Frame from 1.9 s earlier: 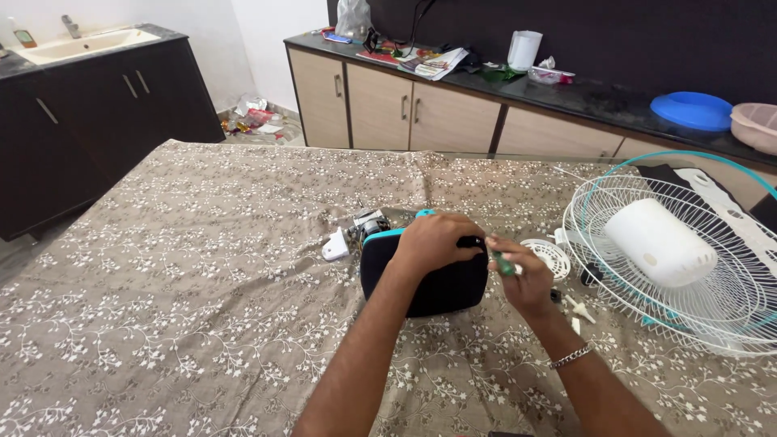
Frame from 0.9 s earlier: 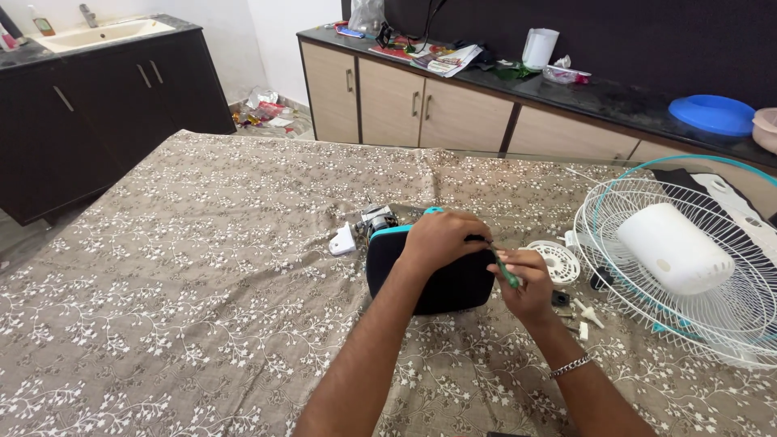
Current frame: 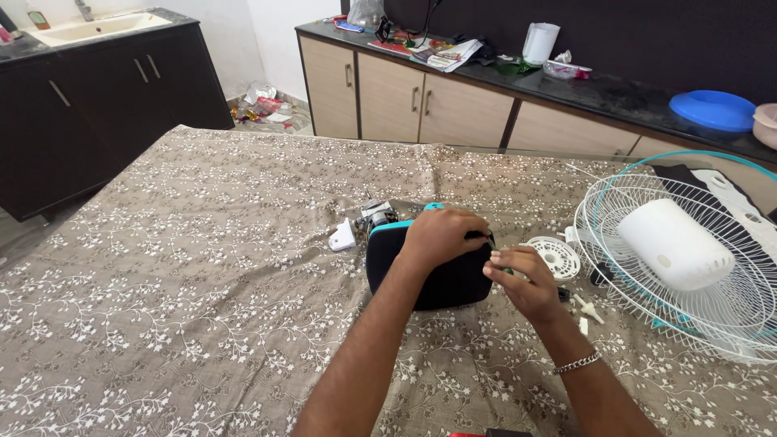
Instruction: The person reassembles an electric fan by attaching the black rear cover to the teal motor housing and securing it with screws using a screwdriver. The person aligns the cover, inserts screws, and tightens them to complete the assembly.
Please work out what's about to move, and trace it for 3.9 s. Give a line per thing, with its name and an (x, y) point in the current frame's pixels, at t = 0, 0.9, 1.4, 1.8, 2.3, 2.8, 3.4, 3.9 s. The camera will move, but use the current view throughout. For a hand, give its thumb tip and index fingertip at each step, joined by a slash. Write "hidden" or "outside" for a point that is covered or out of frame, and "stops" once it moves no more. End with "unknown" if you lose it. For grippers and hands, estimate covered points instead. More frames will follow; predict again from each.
right hand: (487, 271)/(487, 268) (492, 272)/(492, 271) (502, 271)/(499, 262) (504, 270)/(502, 257) (504, 265)/(501, 258) (493, 272)/(491, 264) (501, 264)/(503, 258) (499, 261)/(500, 260)

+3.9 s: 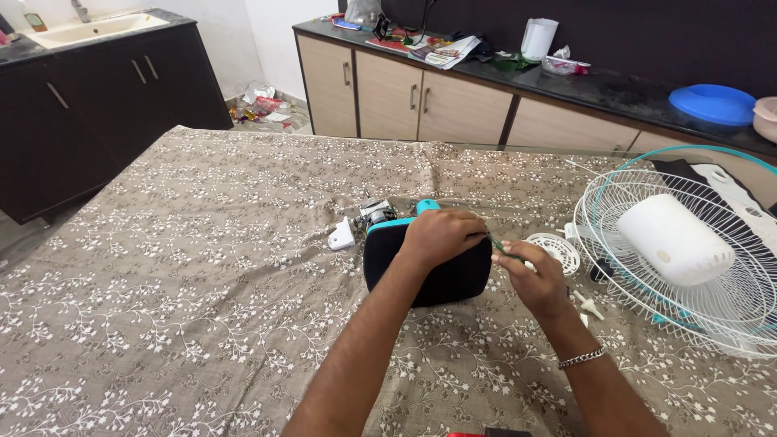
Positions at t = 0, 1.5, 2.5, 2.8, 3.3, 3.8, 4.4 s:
black and teal fan base: (427, 263) (432, 262) (433, 262) (432, 256) (438, 225) (439, 226) (445, 230)
green screwdriver: (500, 249) (541, 307) (495, 277) (441, 279) (435, 286) stops
left hand: (482, 238)/(482, 229) (495, 236)/(498, 194) (395, 285)/(375, 252) (398, 282)/(386, 265) (412, 259)/(409, 250) (414, 261)/(409, 253) (422, 265)/(415, 256)
right hand: (497, 257)/(498, 256) (541, 329)/(538, 316) (484, 288)/(484, 288) (429, 289)/(428, 291) (422, 292)/(416, 288) stops

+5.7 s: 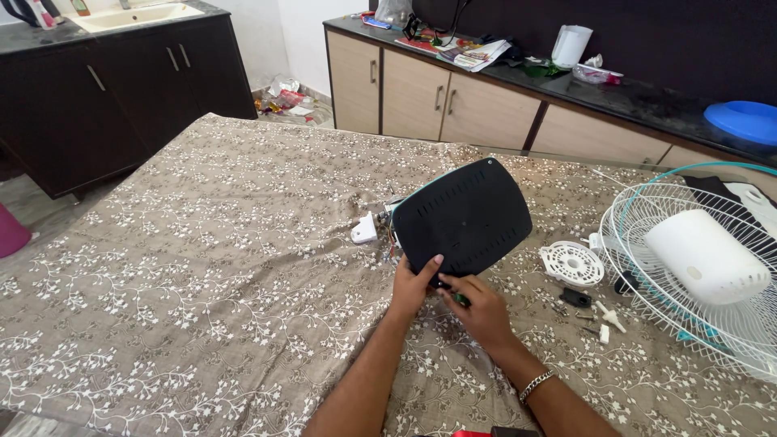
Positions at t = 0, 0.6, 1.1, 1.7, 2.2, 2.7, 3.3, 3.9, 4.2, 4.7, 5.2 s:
black and teal fan base: (461, 221) (463, 223) (464, 224) (463, 222) (462, 222) (462, 220) (463, 221) (460, 218) (449, 208) stops
green screwdriver: (459, 297) (458, 298) (457, 298) (459, 301) (462, 299) (460, 293) (459, 293) (462, 289) (496, 268) (486, 259) (475, 277)
right hand: (441, 294)/(444, 280) (440, 294)/(441, 282) (438, 294)/(443, 285) (441, 296)/(440, 282) (441, 295)/(437, 281) (442, 292)/(439, 272) (442, 294)/(442, 283) (445, 286)/(452, 282) (501, 260)/(482, 264) (486, 263)/(484, 256) (468, 282)/(473, 270)

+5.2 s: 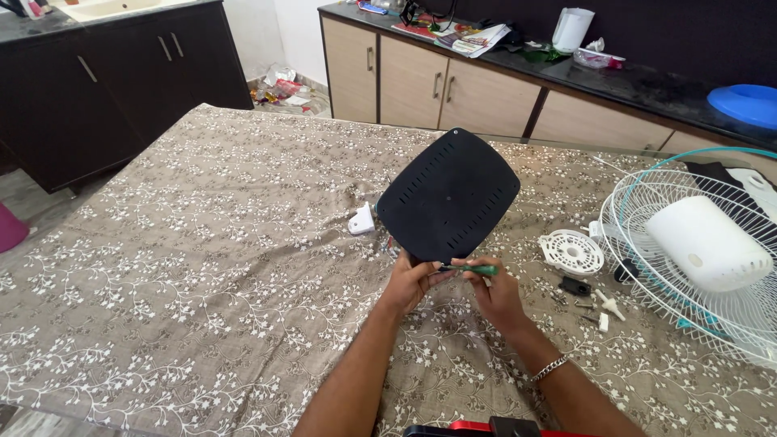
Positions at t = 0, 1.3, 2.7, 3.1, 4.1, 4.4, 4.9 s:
black and teal fan base: (448, 198) (464, 208) (455, 202) stops
right hand: (466, 274)/(471, 262) (450, 290)/(459, 280) (464, 281)/(476, 270) (460, 281)/(473, 268) (457, 278)/(461, 249) (464, 274)/(474, 256) (457, 276)/(467, 259)

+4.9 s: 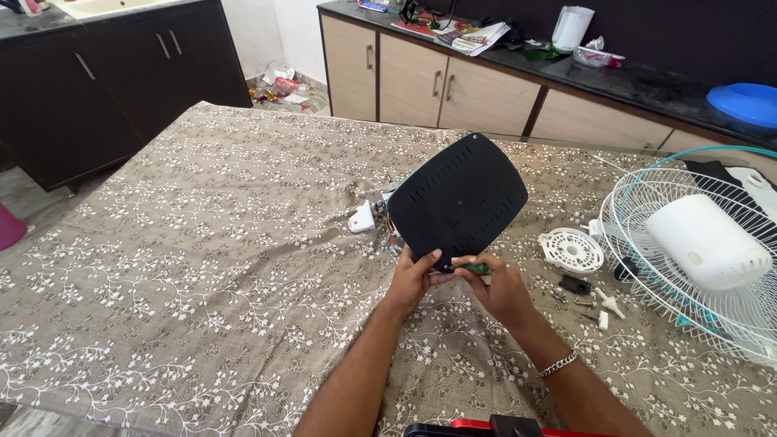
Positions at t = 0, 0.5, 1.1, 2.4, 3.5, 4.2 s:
green screwdriver: (472, 267) (460, 270) (463, 266) (463, 269) stops
right hand: (459, 273)/(469, 256) (449, 283)/(445, 272) (460, 278)/(458, 265) (462, 277)/(458, 259) (451, 284)/(462, 273) (457, 278)/(466, 268)

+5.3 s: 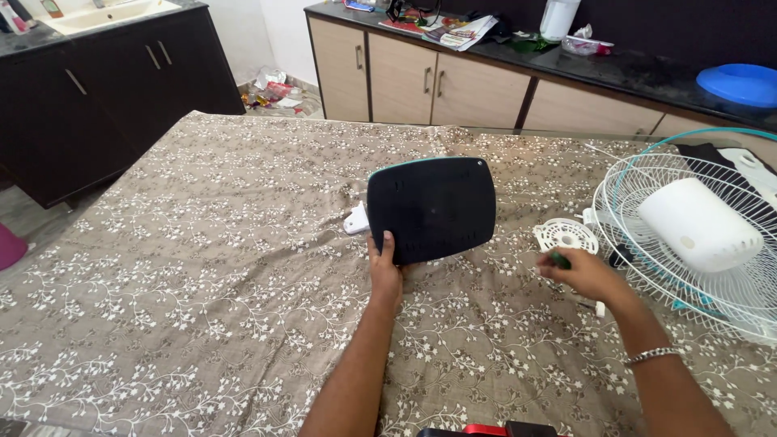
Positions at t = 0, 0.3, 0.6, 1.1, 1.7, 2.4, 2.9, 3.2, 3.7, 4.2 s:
black and teal fan base: (431, 210) (434, 215) (433, 216) (442, 220) (456, 233) stops
green screwdriver: (559, 260) (560, 292) (555, 296) (551, 297) (544, 274) (468, 234) (434, 231) (434, 230) (433, 231) (456, 276)
left hand: (386, 231)/(378, 225) (386, 232)/(375, 227) (385, 231)/(378, 225) (394, 235)/(387, 226) (414, 244)/(410, 243) (409, 220)/(407, 200) (401, 236)/(398, 215) (404, 236)/(401, 215) (404, 236)/(401, 215) (421, 228)/(407, 222)
right hand: (538, 270)/(541, 266) (541, 314)/(548, 308) (536, 314)/(543, 308) (536, 312)/(539, 304) (526, 276)/(525, 277) (451, 236)/(445, 231) (415, 234)/(411, 229) (413, 232)/(410, 228) (410, 231)/(416, 229) (466, 249)/(451, 260)

